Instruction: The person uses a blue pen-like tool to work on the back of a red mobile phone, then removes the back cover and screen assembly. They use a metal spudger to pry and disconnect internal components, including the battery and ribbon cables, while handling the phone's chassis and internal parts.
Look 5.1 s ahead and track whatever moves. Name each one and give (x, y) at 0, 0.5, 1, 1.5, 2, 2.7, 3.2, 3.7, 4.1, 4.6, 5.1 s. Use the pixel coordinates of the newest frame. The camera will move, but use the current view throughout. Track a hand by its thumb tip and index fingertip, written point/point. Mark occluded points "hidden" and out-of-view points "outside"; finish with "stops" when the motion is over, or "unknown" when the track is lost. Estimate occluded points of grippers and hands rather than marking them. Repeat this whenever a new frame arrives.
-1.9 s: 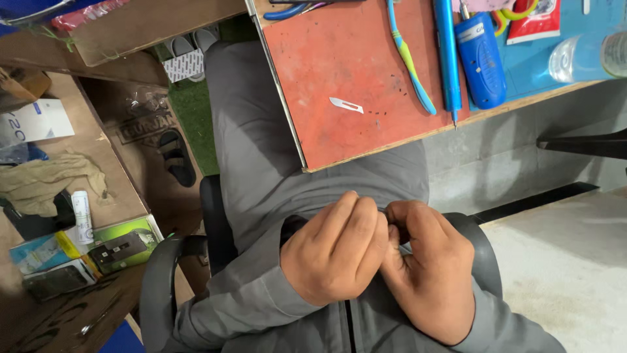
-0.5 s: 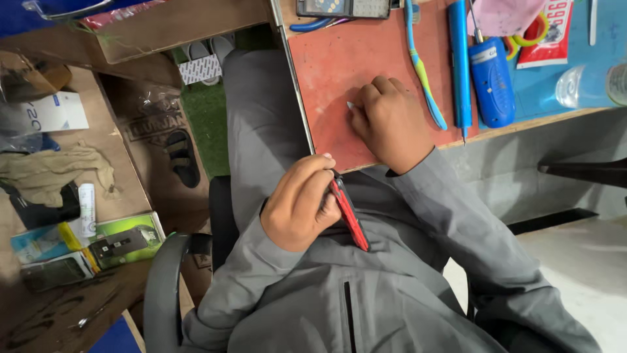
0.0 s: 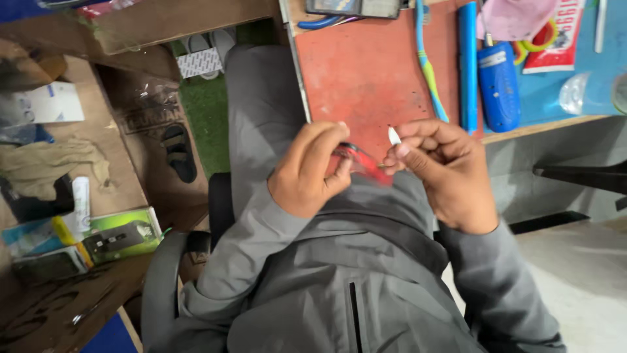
red mobile phone: (361, 163) (356, 136) (348, 139) (348, 139) (361, 138) (351, 138) (349, 134) (347, 128) (334, 127) (333, 128) (334, 132)
black phone front cover with keypad: (354, 149) (360, 129) (350, 132) (350, 132) (363, 130) (353, 131) (350, 127) (347, 119) (334, 120) stops
left hand: (343, 158)/(342, 130) (326, 136)/(341, 122) (315, 142)/(335, 127) (326, 146)/(339, 131) (323, 149)/(339, 126) (322, 142)/(350, 123) (338, 141)/(332, 113) (330, 137)/(324, 110) (308, 134)/(301, 109) (305, 136)/(299, 113) (309, 140)/(303, 114)
right hand: (406, 150)/(402, 134) (374, 141)/(381, 138) (364, 148)/(364, 139) (368, 151)/(359, 139) (362, 153)/(361, 143) (369, 150)/(371, 146) (353, 141)/(363, 145) (353, 139)/(365, 138) (362, 136)/(370, 136) (369, 137)/(370, 132) (368, 147)/(365, 133)

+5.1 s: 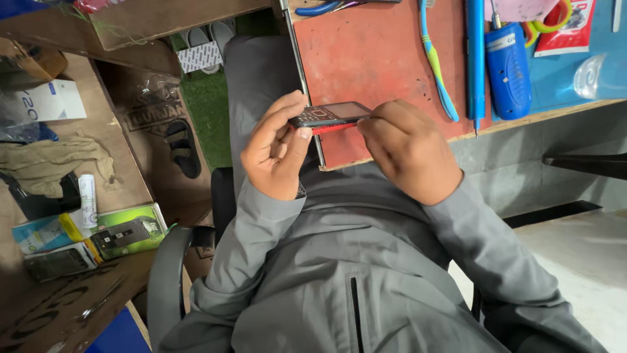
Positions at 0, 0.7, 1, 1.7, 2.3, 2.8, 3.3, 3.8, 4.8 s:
small silver scalpel blade: hidden (360, 115) (367, 106) (383, 86) hidden hidden hidden hidden hidden
left hand: (305, 131)/(299, 103) (305, 127)/(293, 98) (298, 126)/(288, 97) (305, 129)/(295, 101) (311, 130)/(300, 99) (306, 123)/(294, 94) (314, 132)/(295, 100) (320, 126)/(294, 95) (330, 126)/(302, 104)
right hand: (366, 136)/(362, 122) (361, 115)/(366, 123) (372, 120)/(375, 119) (377, 122)/(373, 117) (373, 128)/(366, 121) (361, 119)/(364, 116) (354, 127)/(356, 119) (347, 134)/(351, 121) (373, 128)/(370, 118)

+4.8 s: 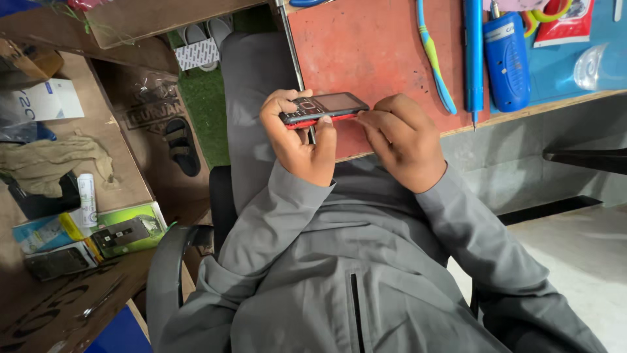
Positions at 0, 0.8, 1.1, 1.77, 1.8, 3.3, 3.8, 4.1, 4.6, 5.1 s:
red mobile phone: (323, 114) (323, 111) (307, 108) (309, 107) (309, 107) (340, 94) (324, 88) (326, 97) (342, 96) (360, 109)
black phone front cover with keypad: (323, 105) (325, 102) (310, 102) (312, 99) (312, 98) (356, 67) (377, 50) (379, 17) stops
left hand: (323, 123)/(294, 101) (323, 120)/(292, 98) (301, 111)/(270, 95) (304, 110)/(274, 92) (304, 110)/(275, 92) (330, 94)/(310, 31) (312, 98)/(305, 41) (309, 98)/(308, 52) (326, 91)/(332, 47) (337, 96)/(335, 67)
right hand: (366, 124)/(363, 114) (360, 119)/(364, 117) (365, 121)/(366, 118) (368, 115)/(367, 107) (367, 114)/(367, 107) (412, 103)/(406, 94) (427, 72)/(413, 72) (443, 45)/(450, 21) (372, 122)/(357, 105) (388, 128)/(386, 107)

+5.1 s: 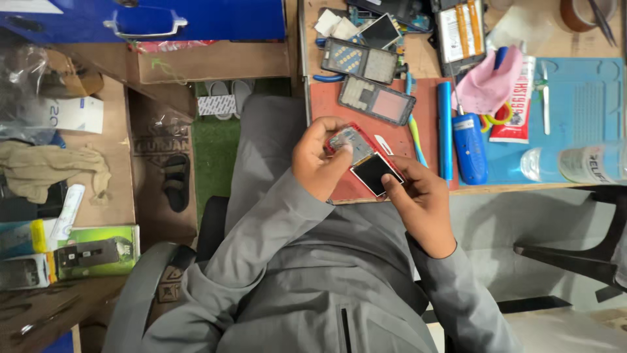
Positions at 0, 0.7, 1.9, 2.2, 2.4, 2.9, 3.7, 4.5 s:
red mobile phone: (364, 161) (367, 166) (372, 206) (398, 226) (404, 242) (414, 252) (418, 241) (416, 210)
left hand: (347, 148)/(348, 128) (341, 155)/(340, 130) (339, 207)/(337, 173) (350, 255)/(358, 208) (355, 266)/(366, 229) (356, 263)/(370, 238) (404, 262)/(422, 196) (396, 231)/(409, 176)
right hand: (385, 178)/(384, 162) (391, 182)/(389, 165) (405, 217)/(404, 190) (450, 219)/(446, 192) (460, 233)/(455, 207) (478, 250)/(476, 228) (452, 244)/(458, 216) (402, 218)/(445, 194)

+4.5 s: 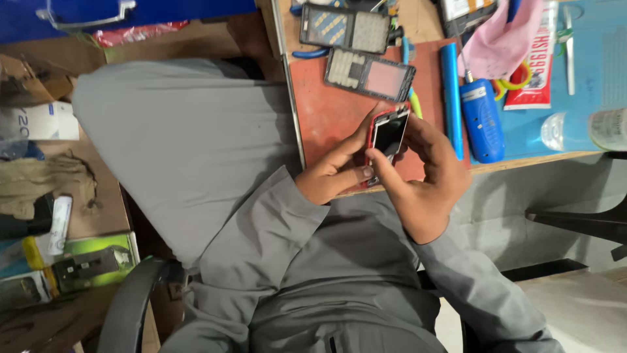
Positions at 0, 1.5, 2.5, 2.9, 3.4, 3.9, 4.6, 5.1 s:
red mobile phone: (386, 144) (370, 143) (372, 144) (373, 143) (375, 141) (377, 149) (377, 153) (390, 157)
left hand: (369, 171)/(379, 114) (351, 160)/(372, 121) (364, 179)/(371, 122) (364, 180)/(371, 123) (366, 183)/(376, 125) (363, 174)/(374, 127) (357, 163)/(379, 130) (373, 200)/(388, 138)
right hand: (371, 151)/(410, 116) (371, 144)/(395, 116) (372, 154)/(384, 123) (372, 151)/(395, 107) (364, 152)/(400, 118) (381, 142)/(401, 114) (412, 128)/(407, 127) (412, 135)/(414, 140)

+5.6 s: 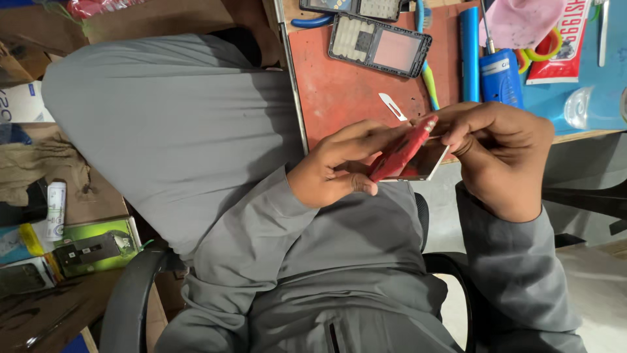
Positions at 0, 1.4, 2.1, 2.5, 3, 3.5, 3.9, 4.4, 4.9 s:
red mobile phone: (402, 150) (371, 112) (367, 111) (366, 114) (365, 116) (387, 143) (386, 150) (387, 148) (390, 143)
left hand: (378, 199)/(399, 136) (339, 149)/(377, 115) (341, 143)/(376, 119) (332, 145)/(372, 119) (333, 149)/(372, 121) (350, 167)/(396, 148) (350, 170)/(391, 152) (348, 168)/(393, 145) (355, 176)/(393, 141)
right hand: (445, 129)/(452, 144) (428, 172)/(433, 165) (406, 198)/(412, 178) (413, 188)/(421, 164) (383, 199)/(401, 143) (409, 147)/(435, 98) (405, 143)/(423, 114) (408, 140)/(441, 129) (408, 134)/(432, 136)

